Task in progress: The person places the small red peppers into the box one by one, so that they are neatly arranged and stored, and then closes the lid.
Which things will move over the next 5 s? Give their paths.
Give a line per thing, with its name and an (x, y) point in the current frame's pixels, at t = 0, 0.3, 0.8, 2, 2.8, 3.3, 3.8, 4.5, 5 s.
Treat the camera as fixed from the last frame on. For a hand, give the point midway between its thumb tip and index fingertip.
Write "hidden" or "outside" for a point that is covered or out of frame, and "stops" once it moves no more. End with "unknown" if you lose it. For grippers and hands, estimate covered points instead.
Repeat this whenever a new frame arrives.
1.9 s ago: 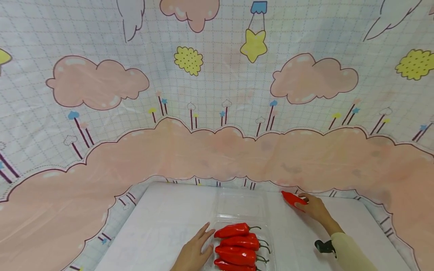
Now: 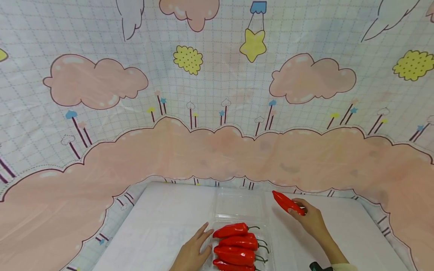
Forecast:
small red pepper: (288, 204) (287, 205) (285, 208) (275, 216) (270, 220) (267, 226) (262, 231) (254, 239) (247, 243)
right hand: (286, 204) (284, 205) (282, 207) (273, 216) (267, 220) (264, 225) (259, 231) (250, 238) (244, 241)

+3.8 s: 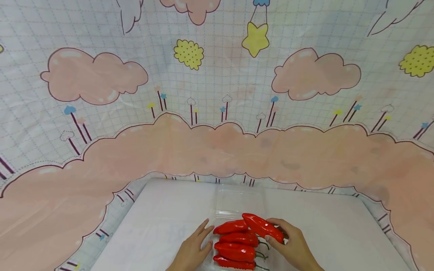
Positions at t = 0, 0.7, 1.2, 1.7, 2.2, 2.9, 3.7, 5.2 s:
small red pepper: (262, 228) (255, 237) (248, 240) (244, 238) (241, 238) (235, 239) stops
right hand: (260, 228) (251, 235) (245, 238) (242, 237) (240, 238) (248, 225) (259, 212) (264, 206)

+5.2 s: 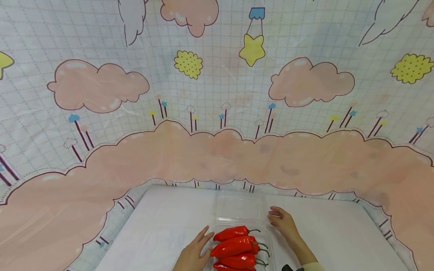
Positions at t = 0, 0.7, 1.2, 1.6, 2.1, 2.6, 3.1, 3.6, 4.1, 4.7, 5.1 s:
left hand: (209, 242) (210, 241) (209, 241) (209, 240) (210, 239) (210, 236) (210, 235) (208, 233) (201, 211) (201, 186) (207, 180)

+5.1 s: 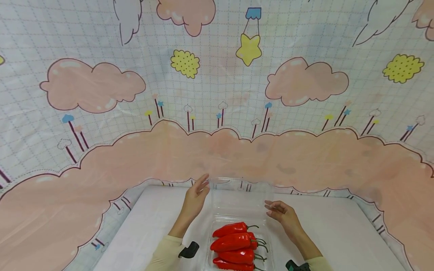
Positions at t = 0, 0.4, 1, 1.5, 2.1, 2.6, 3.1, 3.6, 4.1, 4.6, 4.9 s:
small red pepper: (233, 242) (233, 242) (233, 242) (233, 242) (233, 242) (233, 242) (234, 234) (235, 228) (235, 225) stops
clear plastic box with hinged lid: (241, 226) (240, 227) (241, 229) (241, 232) (240, 235) (240, 234) (240, 230) (240, 226) stops
left hand: (205, 180) (207, 181) (204, 187) (203, 194) (206, 196) (206, 197) (204, 197) (205, 201) (207, 207) (209, 213) (210, 216)
right hand: (263, 209) (264, 207) (271, 195) (271, 198) (272, 202) (270, 202) (270, 202) (269, 202) (268, 210) (266, 217) (265, 220)

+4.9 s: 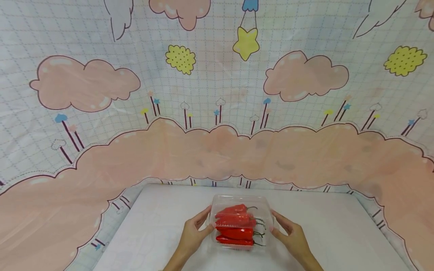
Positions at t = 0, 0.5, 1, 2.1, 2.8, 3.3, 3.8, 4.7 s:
left hand: (209, 214) (209, 218) (209, 222) (209, 226) stops
right hand: (265, 217) (264, 222) (262, 224) (261, 230) (265, 231) stops

